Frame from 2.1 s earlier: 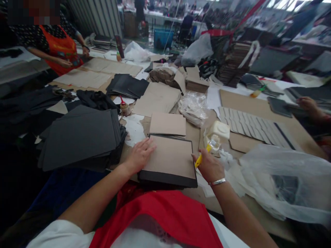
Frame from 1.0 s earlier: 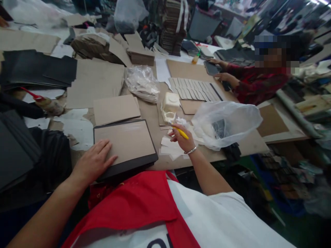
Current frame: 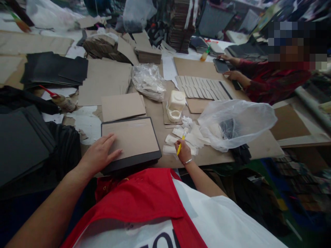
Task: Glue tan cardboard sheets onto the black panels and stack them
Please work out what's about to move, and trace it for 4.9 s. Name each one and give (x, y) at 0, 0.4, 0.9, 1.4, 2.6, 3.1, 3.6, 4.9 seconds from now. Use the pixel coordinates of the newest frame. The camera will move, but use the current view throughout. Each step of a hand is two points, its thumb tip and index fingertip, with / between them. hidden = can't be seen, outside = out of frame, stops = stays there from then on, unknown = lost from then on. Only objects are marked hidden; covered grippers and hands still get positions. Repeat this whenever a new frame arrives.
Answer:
yellow-handled glue brush: (182, 143) (150, 133) (117, 119) (147, 126) (150, 114) (140, 129) (169, 156) (163, 156)
white fabric strip: (175, 141) (148, 150) (133, 144) (129, 139) (124, 124) (122, 125) (127, 126) (127, 126)
left hand: (120, 149)/(118, 136) (138, 140)/(141, 142) (116, 142)/(118, 144) (116, 139)/(120, 140) (105, 125)/(102, 122) (128, 136)/(129, 127) (90, 154)/(87, 144) (98, 176)/(98, 177)
right hand: (176, 144)/(176, 142) (146, 142)/(145, 138) (107, 118)/(114, 123) (137, 132)/(140, 126) (143, 120)/(145, 116) (140, 132)/(137, 129) (165, 163)/(163, 155) (159, 163)/(159, 160)

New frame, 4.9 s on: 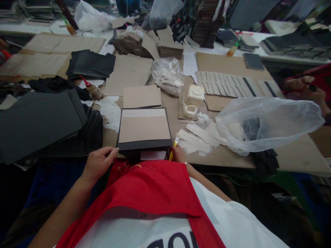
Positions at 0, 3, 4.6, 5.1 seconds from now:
yellow-handled glue brush: (174, 149) (192, 104) (184, 90) (129, 89)
left hand: (116, 150)/(116, 152) (164, 152)/(164, 140) (153, 122)/(154, 117) (154, 101)/(154, 103)
right hand: (169, 155)/(169, 152) (192, 99)/(187, 103) (174, 88)/(175, 93) (124, 88)/(128, 90)

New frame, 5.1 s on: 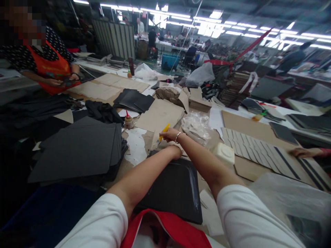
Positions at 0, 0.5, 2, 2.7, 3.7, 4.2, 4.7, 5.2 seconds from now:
yellow-handled glue brush: (162, 134) (187, 131) (207, 154) (196, 152) (197, 150) (199, 149) (196, 152) (192, 147)
left hand: (182, 153)/(180, 153) (177, 151)/(174, 150) (181, 156)/(178, 149) (182, 157)/(179, 149) (180, 154)/(177, 149) (178, 153)/(176, 153) (178, 153)/(176, 154) (178, 151)/(176, 147)
right hand: (159, 133)/(161, 135) (188, 128)/(188, 132) (198, 152)/(202, 154) (190, 154)/(192, 152) (192, 153)/(192, 150) (192, 152)/(194, 149) (188, 156)/(192, 151) (184, 150)/(188, 147)

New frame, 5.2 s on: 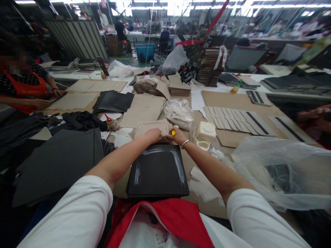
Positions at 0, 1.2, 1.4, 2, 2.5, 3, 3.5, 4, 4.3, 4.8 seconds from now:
yellow-handled glue brush: (174, 132) (195, 169) (191, 168) (188, 165) (187, 165) (186, 165) (186, 164) (186, 164) (194, 151) (169, 152)
tan cardboard sheet: (154, 130) (160, 165) stops
left hand: (162, 139)/(160, 136) (135, 169)/(133, 174) (134, 169)/(132, 173) (134, 171)/(132, 175) (135, 170)/(132, 174) (133, 170)/(131, 173) (133, 170)/(131, 174) (134, 172)/(130, 172) (138, 160)/(136, 153) (156, 166)/(151, 152)
right hand: (167, 136)/(170, 132) (186, 169)/(189, 170) (183, 169)/(185, 169) (181, 168)/(183, 168) (181, 168)/(182, 167) (179, 168)/(181, 167) (180, 168)/(181, 168) (180, 168)/(182, 167) (185, 153)/(186, 149) (164, 159)/(164, 154)

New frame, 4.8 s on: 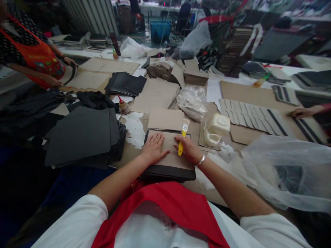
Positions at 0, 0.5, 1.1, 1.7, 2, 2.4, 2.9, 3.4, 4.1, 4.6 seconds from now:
yellow-handled glue brush: (183, 139) (165, 128) (228, 138) (210, 180) (228, 178) (228, 151) (196, 134) (205, 141) (197, 134) (203, 144)
white fabric strip: hidden hidden hidden (204, 178) (216, 176) (193, 156) (169, 138) (175, 139) (169, 136) (173, 139)
left hand: (168, 150)/(164, 137) (164, 156)/(162, 148) (165, 157)/(162, 149) (164, 157)/(161, 145) (180, 163)/(180, 146) (186, 164)/(181, 163) (153, 133)/(150, 137) (158, 140)/(157, 140) (152, 131)/(150, 134) (154, 136)/(155, 134)
right hand: (177, 145)/(177, 141) (161, 124)/(163, 129) (224, 136)/(217, 133) (204, 181)/(203, 180) (218, 174)/(219, 172) (214, 151)/(220, 148) (187, 136)/(189, 134) (194, 143)/(196, 140) (187, 137)/(189, 134) (191, 145)/(193, 142)

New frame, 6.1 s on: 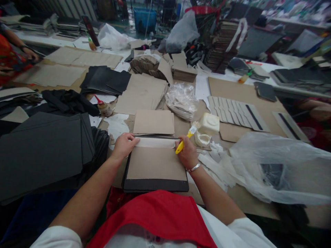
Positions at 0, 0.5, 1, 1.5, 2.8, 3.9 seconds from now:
yellow-handled glue brush: (186, 139) (205, 140) (188, 141) (188, 142) (196, 142) (206, 159)
left hand: (139, 139)/(135, 143) (141, 140)/(139, 132) (151, 151)/(148, 144) (153, 154)/(149, 143) (132, 168)/(133, 162) (175, 195)/(177, 188)
right hand: (178, 142)/(178, 139) (192, 140)/(196, 135) (177, 145)/(181, 142) (179, 145)/(180, 141) (201, 139)/(190, 133) (199, 158)/(199, 154)

